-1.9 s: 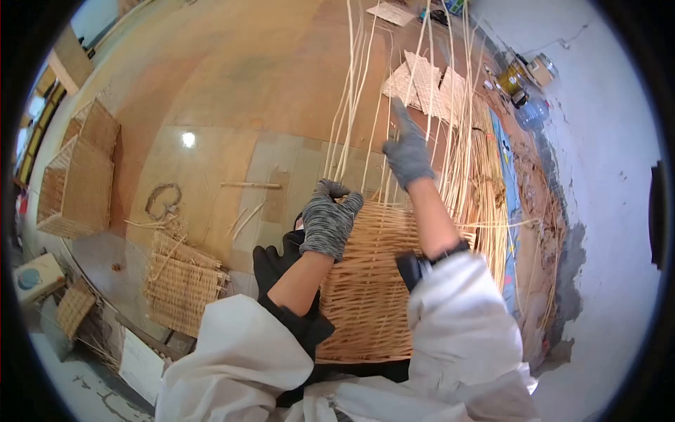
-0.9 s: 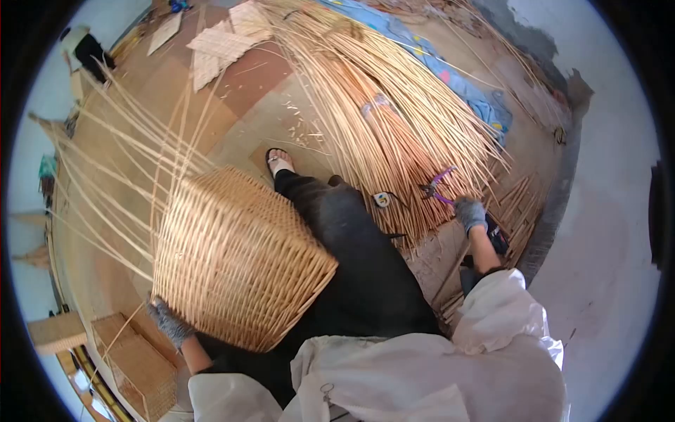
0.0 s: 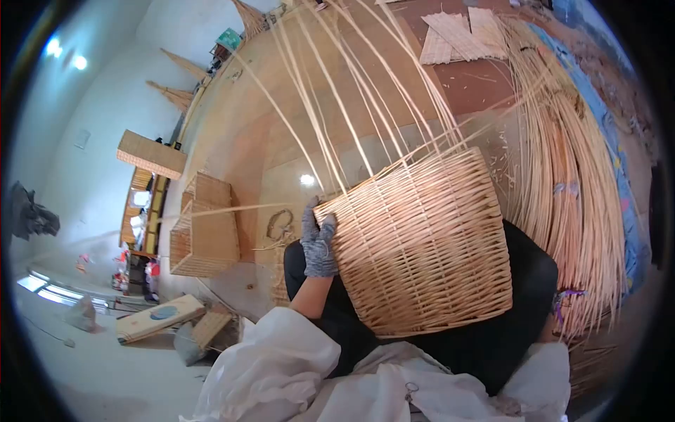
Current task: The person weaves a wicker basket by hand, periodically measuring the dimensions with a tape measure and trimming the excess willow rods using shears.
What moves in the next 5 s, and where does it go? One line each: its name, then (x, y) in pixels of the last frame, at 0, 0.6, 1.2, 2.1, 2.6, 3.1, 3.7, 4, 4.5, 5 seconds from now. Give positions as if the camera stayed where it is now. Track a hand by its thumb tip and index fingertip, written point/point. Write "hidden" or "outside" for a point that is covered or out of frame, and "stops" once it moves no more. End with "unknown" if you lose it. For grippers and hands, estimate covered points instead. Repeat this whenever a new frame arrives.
unfinished wicker basket with long upright rods: (422, 245) (398, 241) (411, 235) (416, 251) (428, 246) (427, 244) (425, 243) (426, 242) (427, 242) (420, 241)
blue and white tape measure: (491, 290) (403, 309) (436, 353) (461, 363) (445, 363) (457, 349) (459, 332) (446, 358) (446, 360) (456, 366)
left hand: (331, 216)/(320, 201) (352, 237)/(344, 226) (368, 154)/(368, 150) (379, 170)/(377, 166) (405, 151)/(397, 146) (411, 144)/(410, 137) (405, 145)/(401, 134) (404, 159)/(404, 145) (404, 157)/(404, 146) (397, 150)/(394, 145)
right hand: (551, 280)/(543, 277) (400, 330)/(405, 312) (434, 337)/(433, 327) (466, 333)/(462, 337) (444, 337)/(440, 338) (458, 316)/(451, 323) (446, 312)/(443, 318) (442, 332)/(437, 331) (445, 328)/(440, 328) (457, 335)/(453, 337)

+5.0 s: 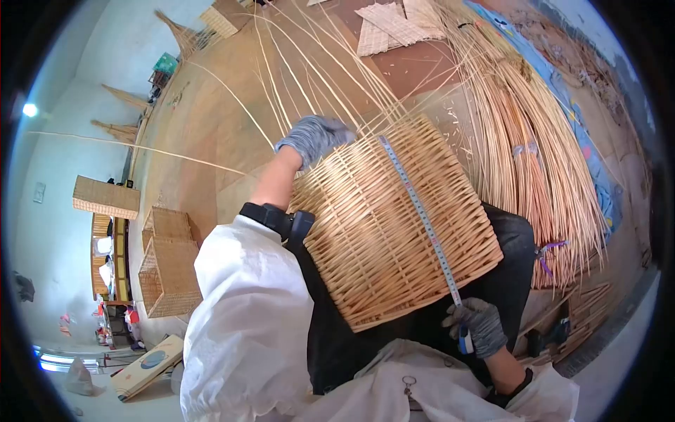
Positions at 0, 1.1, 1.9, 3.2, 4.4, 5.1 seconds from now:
unfinished wicker basket with long upright rods: (392, 224) (393, 223) (394, 225) (407, 223) (405, 225) (384, 245)
blue and white tape measure: (465, 340) (457, 340) (427, 351) (473, 329) (478, 329) (555, 267)
left hand: (351, 136)/(346, 132) (345, 143)/(342, 138) (330, 153)/(320, 147) (382, 127)/(373, 123) (382, 141)/(384, 126) (240, 137)/(259, 177)
right hand: (456, 310)/(452, 312) (445, 312)/(439, 315) (412, 323)/(406, 321) (469, 296)/(462, 298) (471, 296)/(463, 290) (553, 233)/(547, 224)

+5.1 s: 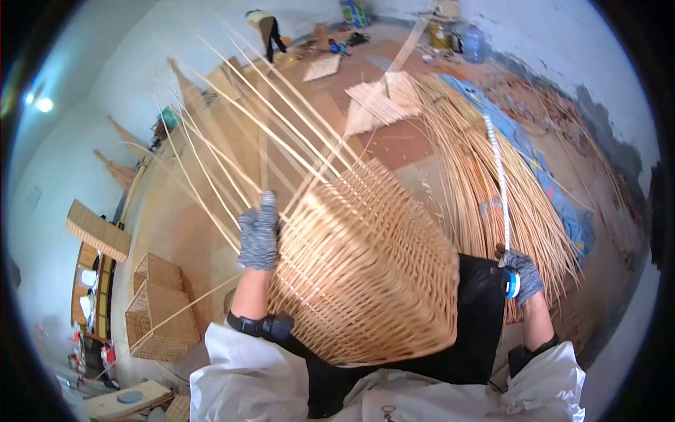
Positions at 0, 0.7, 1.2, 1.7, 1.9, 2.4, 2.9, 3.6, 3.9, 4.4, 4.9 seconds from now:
unfinished wicker basket with long upright rods: (364, 269) (357, 281) (369, 280) (371, 281) (369, 283) (362, 277) (369, 275) (372, 277) (368, 279) (370, 284) (359, 264)
blue and white tape measure: (512, 284) (477, 349) (400, 392) (387, 388) (391, 386) (422, 342) (455, 345) (460, 335) (450, 349) (456, 338) (437, 371)
left hand: (274, 193)/(282, 222) (261, 258)/(256, 256) (297, 233)/(297, 225) (307, 237)/(301, 231) (305, 248)/(300, 240) (340, 210)/(336, 205) (362, 193)/(357, 183) (356, 192)/(357, 184) (353, 202)/(358, 189) (361, 198)/(348, 195) (283, 221)/(274, 223)
right hand: (503, 258)/(499, 253) (471, 330)/(465, 331) (385, 373)/(384, 376) (377, 367)/(372, 366) (382, 368)/(379, 371) (419, 318)/(415, 321) (449, 320)/(444, 326) (445, 314)/(441, 320) (442, 321)/(436, 320) (456, 311)/(451, 315) (423, 352)/(415, 351)

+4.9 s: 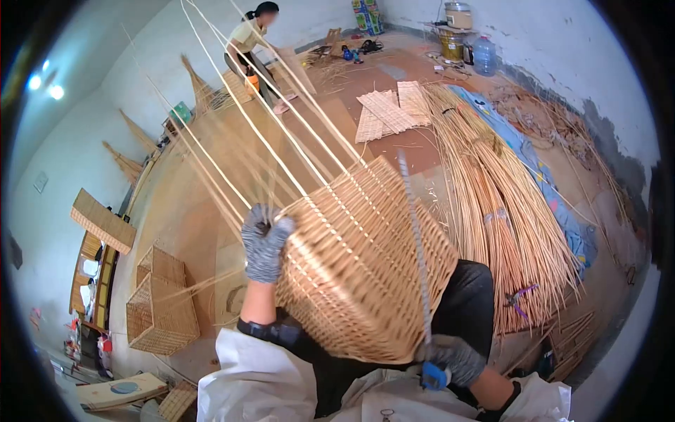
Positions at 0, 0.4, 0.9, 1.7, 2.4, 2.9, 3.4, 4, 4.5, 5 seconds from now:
unfinished wicker basket with long upright rods: (364, 264) (363, 286) (365, 283) (377, 279) (376, 272) (381, 271) (381, 276) (387, 277) (385, 278) (399, 250)
blue and white tape measure: (435, 375) (471, 300) (467, 304) (392, 385) (432, 366) (446, 357) (434, 365) (459, 350) (455, 347) (466, 372)
left hand: (293, 218)/(283, 220) (284, 265)/(279, 260) (299, 263)/(289, 252) (313, 232)/(314, 226) (350, 200)/(348, 193) (358, 197)/(355, 193) (357, 209)/(359, 198) (379, 194)/(382, 186) (388, 190)/(377, 187) (354, 243)/(315, 219)
right hand: (422, 354)/(414, 354) (460, 275)/(453, 278) (452, 282)/(451, 284) (377, 361)/(371, 359) (423, 335)/(418, 337) (435, 326)/(430, 330) (431, 332)/(425, 331) (458, 316)/(453, 315) (458, 310)/(453, 314) (463, 346)/(452, 348)

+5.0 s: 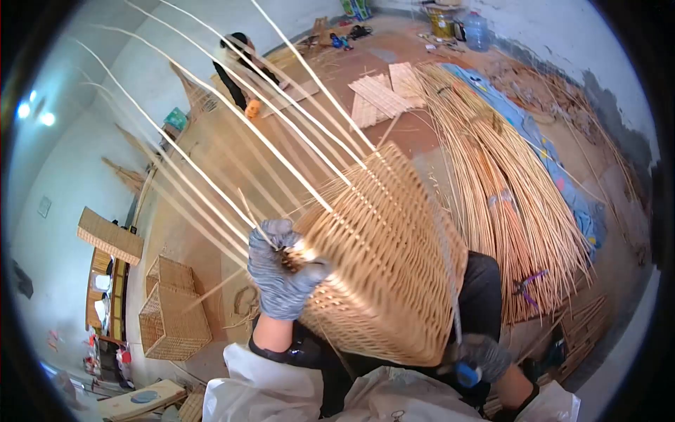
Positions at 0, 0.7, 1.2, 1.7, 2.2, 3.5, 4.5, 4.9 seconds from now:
unfinished wicker basket with long upright rods: (380, 262) (363, 279) (371, 279) (372, 275) (378, 277) (368, 252) (350, 267) (347, 270)
blue and white tape measure: (467, 372) (437, 372) (405, 385) (430, 373) (441, 371) (500, 309) stops
purple-handled shears: (525, 285) (525, 285) (525, 285) (525, 285) (525, 285) hidden (420, 236) (424, 203)
left hand: (330, 258)/(288, 235) (274, 232)/(264, 225) (327, 217)/(326, 207) (328, 213)/(318, 195) (360, 198)/(360, 189) (368, 224)/(366, 220) (371, 226)/(368, 220) (372, 219)/(367, 216)
right hand: (460, 351)/(450, 352) (419, 349)/(416, 353) (395, 361)/(391, 356) (418, 346)/(412, 348) (437, 341)/(431, 332) (519, 288)/(529, 283) (413, 249)/(425, 236) (394, 225)/(396, 209)

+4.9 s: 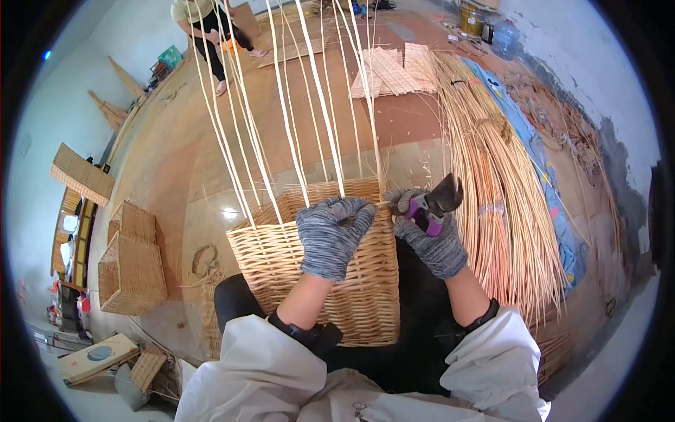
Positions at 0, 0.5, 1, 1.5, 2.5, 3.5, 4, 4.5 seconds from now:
unfinished wicker basket with long upright rods: (325, 269) (321, 271) (317, 273) (317, 276) (318, 275) (307, 296) (328, 292) (322, 295)
purple-handled shears: (433, 206) (423, 211) (415, 222) (391, 223) (400, 218) (474, 239) (419, 306) (252, 264)
left hand: (366, 211)/(361, 206) (363, 201)/(354, 200) (361, 201)/(354, 196) (363, 201)/(357, 197) (393, 238)/(364, 197) (324, 273)/(299, 259) (260, 257)/(245, 234) (266, 259)/(253, 229)
right hand: (395, 226)/(401, 207) (394, 229)/(395, 214) (398, 233)/(392, 212) (402, 230)/(381, 209) (404, 232)/(393, 217) (452, 265)/(458, 258) (415, 324)/(433, 301) (281, 282)/(294, 256)

